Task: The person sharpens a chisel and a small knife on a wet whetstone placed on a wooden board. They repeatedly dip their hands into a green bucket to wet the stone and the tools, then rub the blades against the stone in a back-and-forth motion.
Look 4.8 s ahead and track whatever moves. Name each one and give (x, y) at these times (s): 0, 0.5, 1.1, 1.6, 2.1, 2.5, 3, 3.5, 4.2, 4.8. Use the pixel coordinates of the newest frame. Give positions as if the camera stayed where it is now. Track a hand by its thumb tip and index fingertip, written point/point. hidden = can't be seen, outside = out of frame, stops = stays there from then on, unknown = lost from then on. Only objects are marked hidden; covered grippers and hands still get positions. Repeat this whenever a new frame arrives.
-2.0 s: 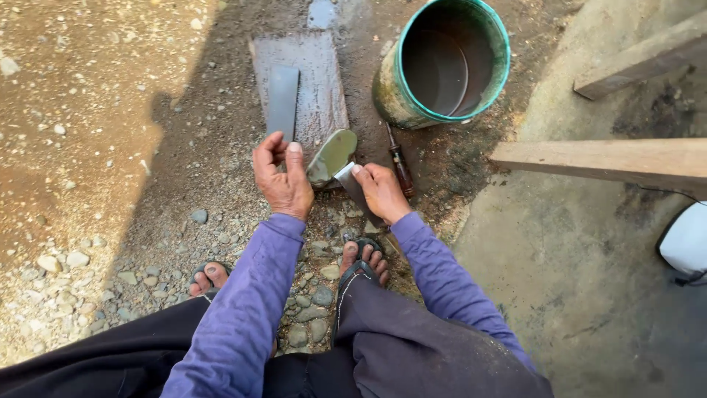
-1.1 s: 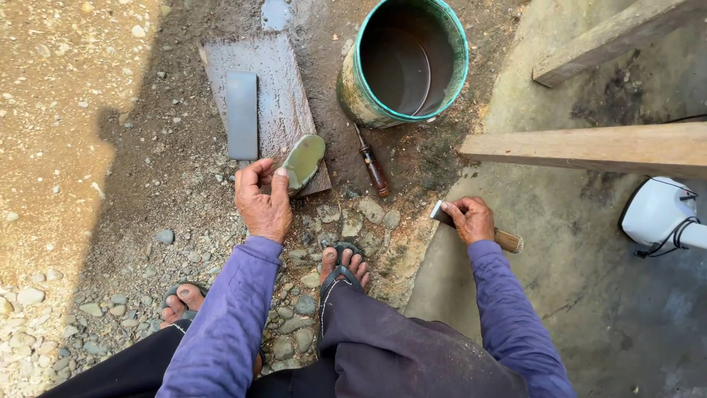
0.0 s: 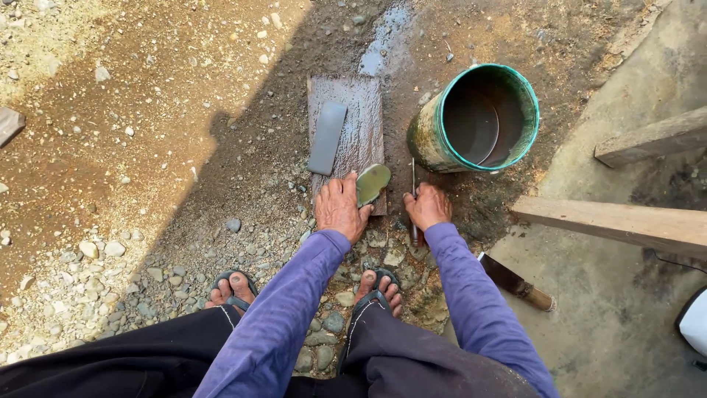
narrow chisel with reddish-brown handle: (414, 205) (502, 232) (538, 128) (521, 141) (517, 154) (512, 169) (502, 197) (540, 148) (474, 214) (356, 183)
oval green sharpening stone: (370, 185) (369, 185) (367, 185) (367, 185) (367, 185) (367, 185) (377, 172) (341, 97) (327, 101) (327, 101)
rectangular gray whetstone: (327, 138) (327, 138) (327, 138) (327, 138) (332, 148) (329, 162) (328, 166) (328, 166) (346, 156) (348, 160)
left hand: (369, 208)/(353, 173) (368, 208)/(350, 175) (366, 211)/(348, 175) (348, 166)/(319, 142) (337, 179)/(318, 149) (338, 194)/(316, 166) (368, 198)/(363, 163) (345, 126)/(327, 82) (356, 185)/(327, 158) (350, 199)/(328, 184)
right hand: (406, 195)/(419, 194) (493, 203)/(486, 218) (471, 115)/(487, 123) (468, 134)/(471, 136) (465, 141)/(463, 139) (485, 128)/(488, 124) (498, 168)/(493, 154) (486, 129)/(479, 125) (468, 178)/(452, 184) (360, 179)/(360, 159)

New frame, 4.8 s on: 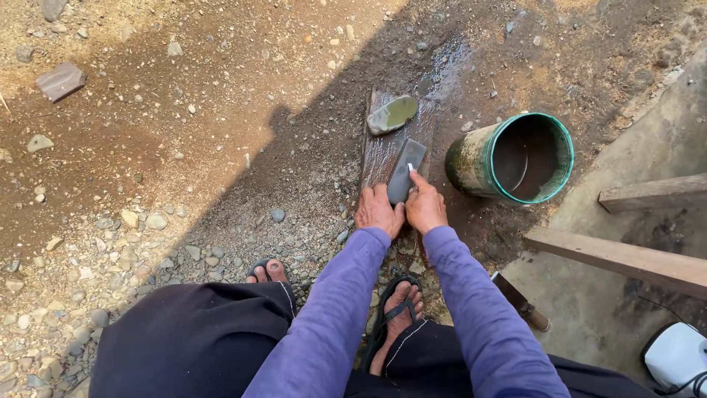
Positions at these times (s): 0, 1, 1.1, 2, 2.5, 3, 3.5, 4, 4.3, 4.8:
narrow chisel with reddish-brown handle: (418, 193) (413, 210) (412, 214) (402, 245) (414, 213) (400, 242) (404, 231) (410, 217) (415, 213) (398, 241)
left hand: (401, 207)/(381, 190) (388, 200)/(382, 191) stops
right hand: (412, 190)/(413, 172) (412, 164)/(419, 146) (412, 170)/(416, 153) (408, 195)/(410, 178) (417, 163)/(424, 150) (404, 196)/(409, 176) (407, 184)/(413, 166) (412, 170)/(419, 153) (416, 175)/(423, 160) (407, 190)/(412, 171)

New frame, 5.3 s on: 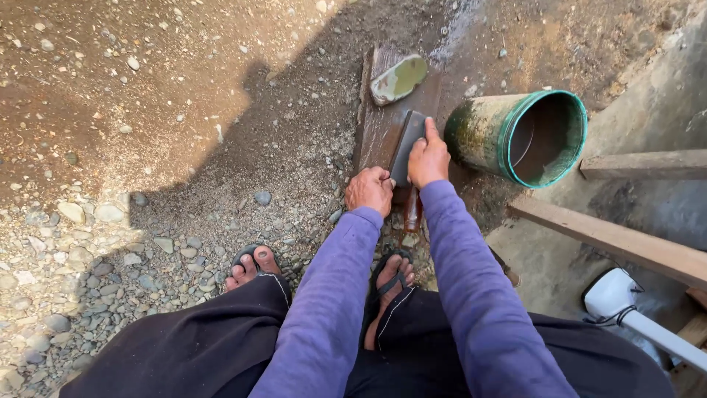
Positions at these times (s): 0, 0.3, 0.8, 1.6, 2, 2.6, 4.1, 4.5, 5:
narrow chisel with reddish-brown handle: (414, 193) (414, 198) (410, 211) (405, 221) (413, 192) (403, 227) (419, 191) (415, 214) (405, 227)
right hand: (418, 152)/(426, 132) (419, 146)/(425, 127) (414, 153)/(418, 131) (407, 165)/(411, 145) (414, 138)/(419, 119) (411, 174)/(416, 153) (420, 138)/(427, 119) (416, 161)/(419, 142) (410, 173)/(413, 155)

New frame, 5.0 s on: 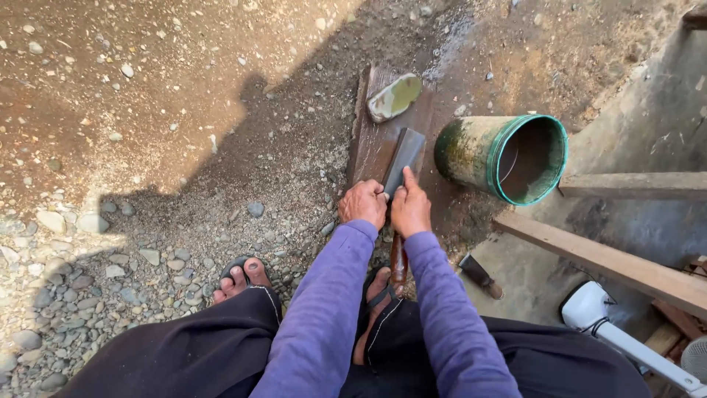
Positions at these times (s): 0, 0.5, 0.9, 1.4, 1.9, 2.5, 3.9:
narrow chisel with reddish-brown handle: (399, 239) (430, 210) (423, 220) (422, 226) (427, 238) (413, 221) (400, 239)
left hand: (385, 198)/(381, 192) (402, 170)/(394, 168) (440, 176)/(438, 172) (418, 160)/(429, 183) (429, 182)/(431, 175) (396, 194)/(386, 187) (390, 188)/(385, 188)
right hand: (405, 186)/(408, 169) (443, 174)/(431, 171) (433, 191)/(423, 187) (431, 200)/(419, 197) (436, 216)/(425, 197) (413, 183)/(418, 162) (405, 198)/(409, 183)

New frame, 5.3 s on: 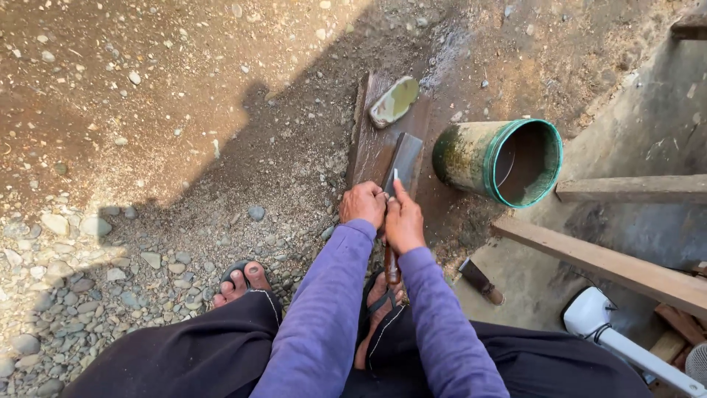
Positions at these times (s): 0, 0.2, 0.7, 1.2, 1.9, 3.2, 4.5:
narrow chisel with reddish-brown handle: (392, 241) (402, 208) (392, 245) (405, 213) (407, 223) (408, 205) (403, 214)
right hand: (395, 188)/(398, 173) (403, 165)/(409, 145) (396, 197)/(398, 179) (406, 170)/(411, 151) (411, 176)/(416, 159) (413, 161)/(419, 142) (408, 173)/(414, 155)

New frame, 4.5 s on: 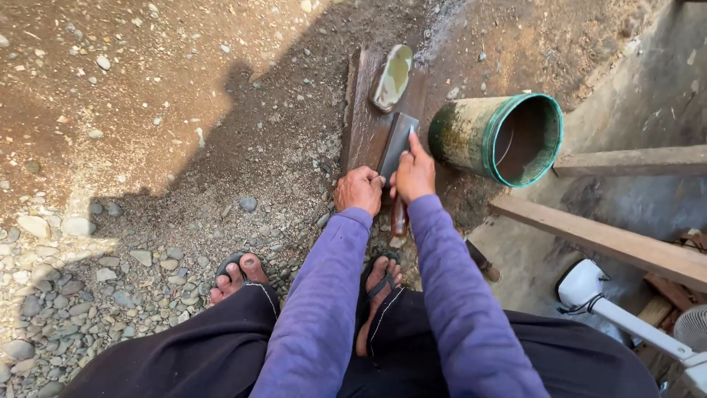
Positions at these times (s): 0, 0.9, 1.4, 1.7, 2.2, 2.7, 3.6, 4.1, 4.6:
narrow chisel with reddish-brown handle: (401, 196) (388, 227) (403, 194) (405, 199) (393, 240) (406, 197) (398, 235) (409, 202) (397, 233)
right hand: (406, 153)/(412, 134) (395, 180)/(398, 160) (406, 156)/(411, 137) (407, 162)/(412, 140) (397, 190)/(397, 167) (407, 161)/(412, 140) (397, 193)/(401, 170) (409, 162)/(413, 140) (396, 190)/(398, 167)

